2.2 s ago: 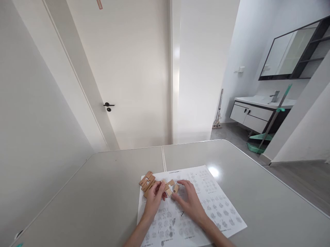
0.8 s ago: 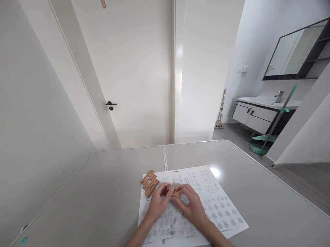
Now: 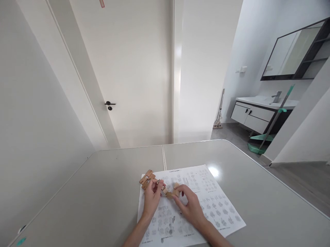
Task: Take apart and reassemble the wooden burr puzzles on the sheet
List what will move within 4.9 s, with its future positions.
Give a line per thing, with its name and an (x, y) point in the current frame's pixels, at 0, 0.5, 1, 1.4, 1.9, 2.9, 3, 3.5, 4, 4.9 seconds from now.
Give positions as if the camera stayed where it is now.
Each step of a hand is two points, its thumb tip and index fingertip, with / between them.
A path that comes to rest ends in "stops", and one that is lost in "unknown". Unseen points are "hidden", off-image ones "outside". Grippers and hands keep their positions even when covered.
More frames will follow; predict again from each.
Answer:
light wooden burr puzzle: (171, 193) (176, 190) (175, 189) (171, 189) (169, 191) (159, 186) stops
left hand: (162, 181)/(162, 186) (167, 187)/(166, 179) (168, 188)/(169, 183) (172, 193)/(170, 183) (168, 197)/(171, 183) (138, 174)/(139, 172) (139, 175)/(139, 173) stops
right hand: (175, 195)/(176, 197) (181, 184)/(181, 181) (181, 187)/(179, 181) (179, 191)/(173, 183) (180, 190)/(173, 185) (179, 191)/(174, 190) (179, 191)/(175, 192) (178, 191)/(174, 194) stops

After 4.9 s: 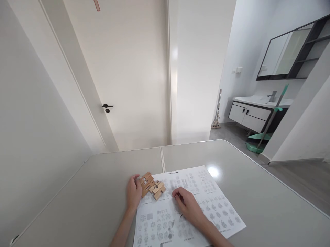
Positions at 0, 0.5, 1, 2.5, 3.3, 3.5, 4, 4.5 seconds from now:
brown notched wooden puzzle piece: (145, 178) (145, 178) (145, 178) (146, 177) (147, 176) (146, 177) (137, 198) (168, 212)
brown slotted wooden puzzle piece: (147, 183) (147, 183) (147, 183) (148, 183) (148, 182) (147, 182) (139, 204) (168, 224)
brown notched wooden puzzle piece: (146, 189) (146, 189) (146, 189) (146, 190) (146, 189) (145, 190) (141, 212) (169, 237)
left hand: (137, 181)/(139, 177) (138, 180)/(139, 177) (142, 179)/(142, 178) (148, 185)/(143, 177) (147, 187)/(146, 175) (146, 188)/(144, 176) (135, 213)/(135, 197) (161, 236)/(168, 215)

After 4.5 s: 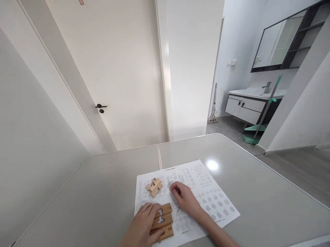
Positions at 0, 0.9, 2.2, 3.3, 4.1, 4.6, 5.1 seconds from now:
brown notched wooden puzzle piece: (162, 209) (171, 189) (165, 191) (164, 190) (166, 182) (172, 187) (173, 191)
brown slotted wooden puzzle piece: (163, 221) (174, 197) (176, 195) (173, 192) (179, 190) (186, 190) (184, 192)
brown notched wooden puzzle piece: (164, 233) (176, 205) (173, 207) (174, 207) (172, 197) stops
left hand: (158, 233)/(164, 212) (174, 195)/(173, 184) (167, 193)/(168, 191) (166, 190)/(164, 195) (161, 183)/(162, 190) (165, 187)/(165, 195) (168, 190)/(169, 197)
right hand: (175, 190)/(171, 191) (180, 186)/(175, 183) (172, 196)/(172, 199) (169, 213)/(175, 206) (176, 182)/(174, 183) (184, 174)/(180, 177) (184, 176)/(176, 174)

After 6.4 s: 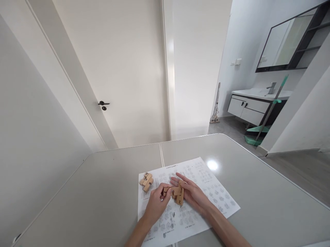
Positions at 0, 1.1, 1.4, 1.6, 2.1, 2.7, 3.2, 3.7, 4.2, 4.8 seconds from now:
brown slotted wooden puzzle piece: (181, 193) (179, 190) (180, 192) (180, 192) (180, 188) (180, 188) (178, 187) (179, 185) stops

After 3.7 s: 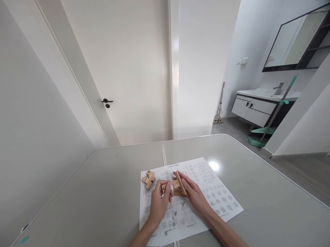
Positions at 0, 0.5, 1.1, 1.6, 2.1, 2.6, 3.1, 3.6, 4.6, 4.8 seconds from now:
right hand: (184, 179)/(178, 171) (183, 180)/(176, 171) (183, 181)/(176, 172) (183, 181)/(175, 173) (183, 180)/(175, 173) (182, 181)/(174, 174) (180, 182)/(175, 187) (180, 183)/(174, 188) (180, 181)/(184, 197) (184, 177)/(179, 190)

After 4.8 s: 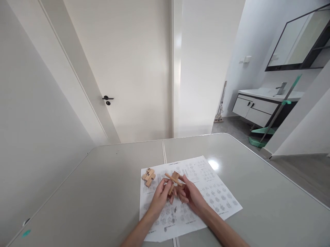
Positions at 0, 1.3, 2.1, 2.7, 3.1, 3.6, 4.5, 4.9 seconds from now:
brown notched wooden puzzle piece: (174, 181) (166, 177) (165, 175) (169, 176) (171, 179) (171, 180) (173, 181) (176, 181)
brown slotted wooden puzzle piece: (174, 180) (167, 175) (166, 173) (169, 175) (170, 176) (170, 177) (174, 178) (177, 177)
brown notched wooden puzzle piece: hidden (177, 188) (183, 176) (181, 174) (176, 178) stops
left hand: (172, 180)/(173, 186) (165, 177)/(166, 183) (164, 176)/(165, 182) (167, 177)/(169, 182) (169, 180)/(167, 188) (169, 181)/(168, 189) (170, 180)/(170, 191) (174, 185)/(173, 192)
right hand: (184, 175)/(179, 188) (178, 190)/(177, 189) (184, 177)/(180, 177) (185, 176)/(180, 176) (182, 179)/(174, 176) (180, 180)/(173, 177) (182, 178)/(179, 182) (182, 178)/(180, 182)

